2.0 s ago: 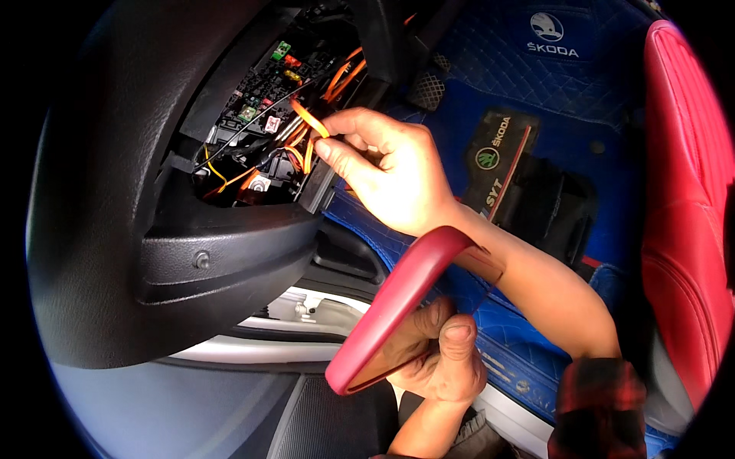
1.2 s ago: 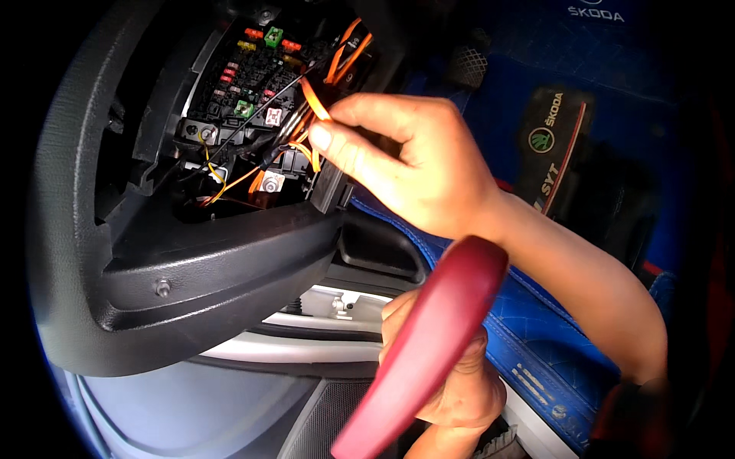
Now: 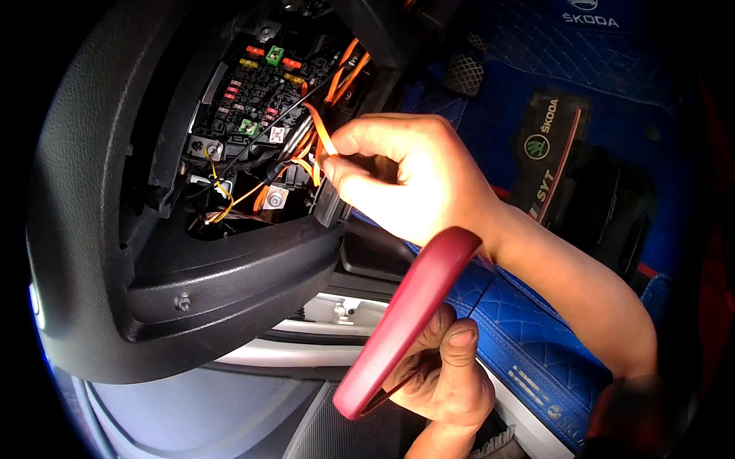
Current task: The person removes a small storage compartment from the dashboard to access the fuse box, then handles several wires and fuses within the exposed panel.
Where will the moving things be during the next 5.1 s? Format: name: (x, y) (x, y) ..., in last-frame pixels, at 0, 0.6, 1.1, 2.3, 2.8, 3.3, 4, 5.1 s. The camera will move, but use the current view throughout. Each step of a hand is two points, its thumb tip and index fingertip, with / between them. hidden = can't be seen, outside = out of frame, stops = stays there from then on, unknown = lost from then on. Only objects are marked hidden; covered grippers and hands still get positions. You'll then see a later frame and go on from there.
smartphone in red case: (411, 321) (417, 337) (397, 367) (424, 356) (414, 349) (395, 347) (417, 332) (394, 366)
orange wire: (325, 138) (269, 161) (306, 150) (331, 132) (338, 116) (338, 110) (351, 92) (304, 130)
left hand: (470, 332)/(435, 311) (472, 344)/(439, 319) (449, 379)/(423, 350) (466, 367)/(427, 335) (461, 363)/(433, 334) (449, 366)/(415, 333) (461, 348)/(428, 318) (448, 379)/(418, 338)
right hand: (334, 173)/(338, 170) (320, 121)/(327, 116) (322, 181)/(331, 175) (351, 171)/(359, 168) (346, 121)/(361, 122) (349, 108)/(350, 103) (363, 84)/(370, 84) (296, 87)/(325, 65)

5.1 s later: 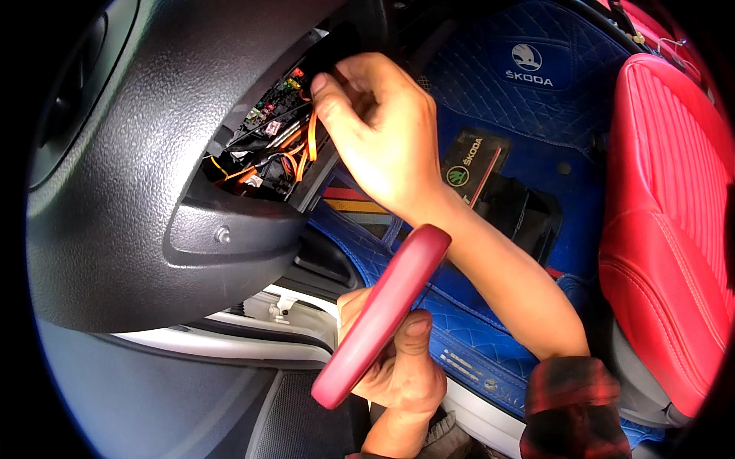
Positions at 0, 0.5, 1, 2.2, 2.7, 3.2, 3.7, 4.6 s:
smartphone in red case: (384, 314) (390, 312) (401, 305) (396, 315) (392, 314) (346, 247) (366, 204) (424, 163)
orange wire: (312, 129) (310, 141) (305, 146) (336, 149) (331, 144) (330, 146) (322, 130) hidden
yellow blade fuse: (294, 84) (294, 84) hidden (318, 71) (349, 70) (348, 72) (331, 70) (355, 76)
left hand: (430, 313)/(399, 291) (428, 313)/(391, 287) (432, 307)/(395, 281) (442, 314)/(406, 289) (440, 309)/(413, 317) (391, 286)/(345, 257) (376, 238)/(333, 207) (342, 75)/(328, 65)
right hand: (318, 93)/(338, 82) (315, 98)/(314, 83) (317, 98)/(316, 84) (312, 92)/(318, 67) (336, 81)/(332, 69) (337, 85)/(335, 74) (328, 81)/(320, 76) (341, 98)/(342, 77)

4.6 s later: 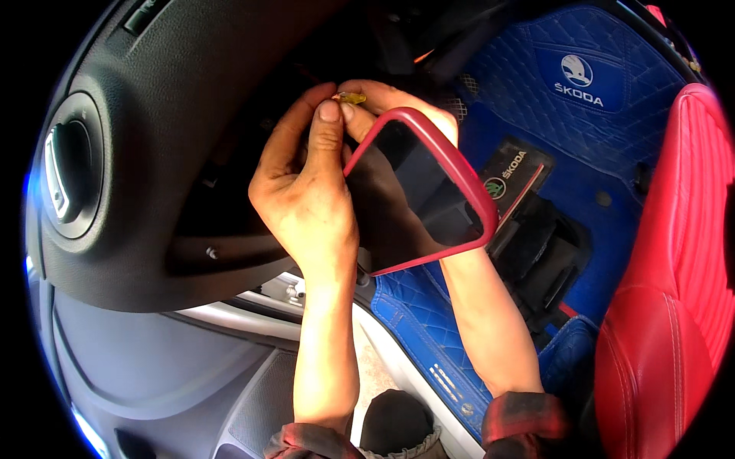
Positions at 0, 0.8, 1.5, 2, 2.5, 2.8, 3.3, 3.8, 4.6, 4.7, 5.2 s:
smartphone in red case: (413, 193) (407, 208) (396, 205) (404, 220) (403, 233) (409, 226) (412, 220) (406, 228) (409, 237) (419, 245) (398, 417)
orange wire: hidden hidden hidden (316, 135) hidden hidden hidden hidden hidden hidden (303, 173)
yellow blade fuse: (353, 98) (353, 91) (345, 97) (349, 103) (348, 100) (347, 109) (348, 103) (344, 107) (350, 100) (352, 95) (331, 91)
left hand: (331, 102)/(324, 88) (341, 105)/(336, 98) (332, 110)/(329, 104) (336, 112)/(332, 105) (327, 107)/(334, 110) (332, 116)/(335, 115) (338, 116)/(329, 111) (336, 129)/(328, 122) (335, 135)/(332, 123) (333, 143)/(328, 130) (383, 393)/(418, 397)
right hand: (337, 120)/(343, 96) (353, 100)/(347, 83) (350, 107)/(349, 94) (353, 113)/(354, 114) (349, 110)/(350, 113) (349, 120)/(347, 121) (349, 113)/(346, 117) (345, 114)/(345, 117) (345, 113)/(349, 109) (346, 107)/(352, 101) (323, 109)/(330, 104)

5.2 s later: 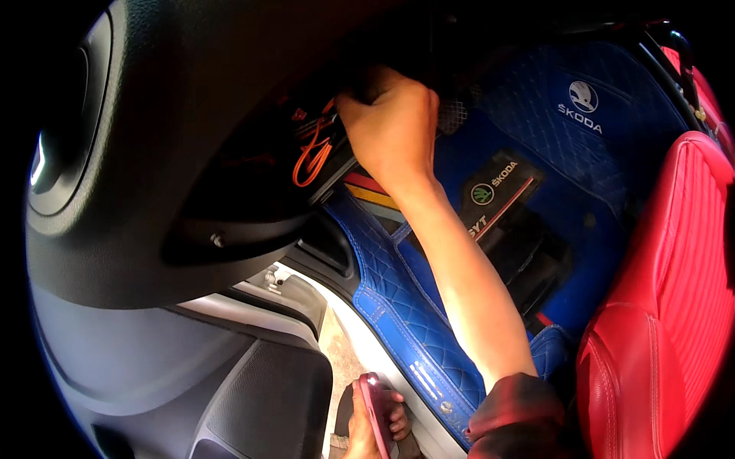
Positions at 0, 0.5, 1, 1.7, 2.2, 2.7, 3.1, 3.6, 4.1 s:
smartphone in red case: (378, 413) (305, 313) (348, 320) (342, 311) (354, 317) (351, 305) (361, 323) (356, 324) (358, 288)
orange wire: (310, 155) (299, 144) (303, 137) (298, 137) (300, 133) (301, 131) (306, 127) (303, 128) (294, 134)
yellow blade fuse: (356, 74) (336, 68) hidden hidden hidden hidden hidden hidden hidden
left hand: (364, 389)/(398, 394) (242, 363)/(246, 294) (314, 376)/(301, 290) (298, 375)/(270, 272) (299, 395)/(272, 288) (295, 383)/(277, 283) (320, 393)/(300, 289) (267, 377)/(262, 313) (255, 344)/(261, 282)
right hand: (344, 91)/(350, 87) (337, 81)/(345, 76) (358, 91)/(357, 88) (343, 98)/(347, 102) (348, 93)/(344, 86) (334, 46)/(332, 39) (337, 49)/(335, 38) (345, 73)/(348, 69) (345, 94)/(342, 86)

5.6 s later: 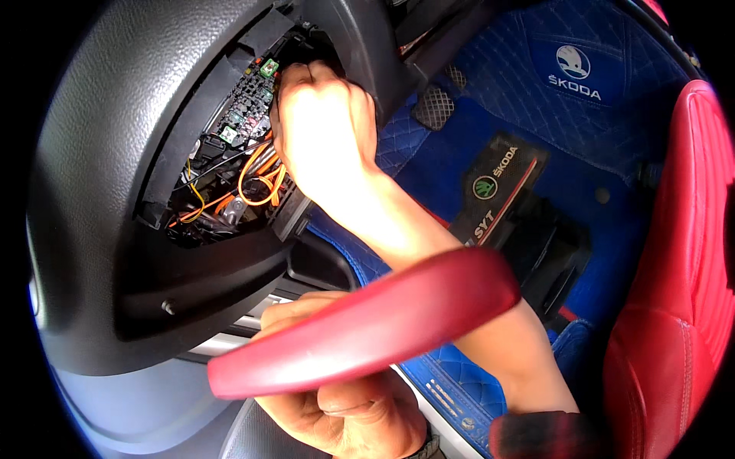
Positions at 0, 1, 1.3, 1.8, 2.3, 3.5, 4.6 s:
smartphone in red case: (370, 326) (442, 403) (399, 406) (409, 401) (417, 414) outside outside
orange wire: (246, 176) (235, 187) (236, 187) (238, 183) (234, 180) (226, 181) (232, 191)
left hand: (279, 404)/(272, 315) (429, 408)/(374, 382) (409, 411)/(353, 384) (478, 428)/(364, 383) outside/(343, 393) outside/(240, 372) outside/(305, 416)
right hand: (294, 103)/(299, 93) (280, 108)/(289, 100) (280, 112)/(291, 104) (293, 120)/(291, 96) (290, 110)/(282, 101) (293, 114)/(287, 90) (270, 162)/(259, 139)

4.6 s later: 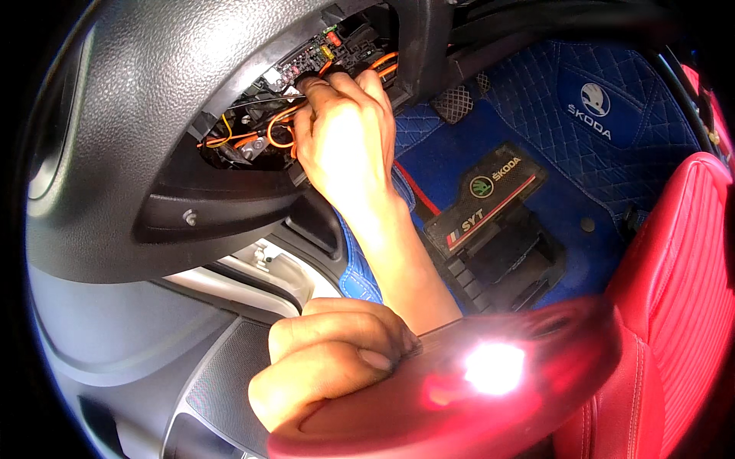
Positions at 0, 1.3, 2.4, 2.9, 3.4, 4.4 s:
smartphone in red case: (454, 388) (456, 389) (447, 395) (429, 381) (446, 391) (416, 440)
orange wire: (274, 123) (263, 108) stops
left hand: outside/(335, 336) (430, 433)/(320, 330) (400, 442)/(313, 328) (389, 425)/(298, 326) (399, 428)/(301, 318) outside/(279, 390)
right hand: (314, 107)/(310, 84) (320, 97)/(312, 75) (328, 71)/(328, 68) (321, 77)/(313, 67) (335, 73)/(321, 62) (343, 81)/(333, 49)

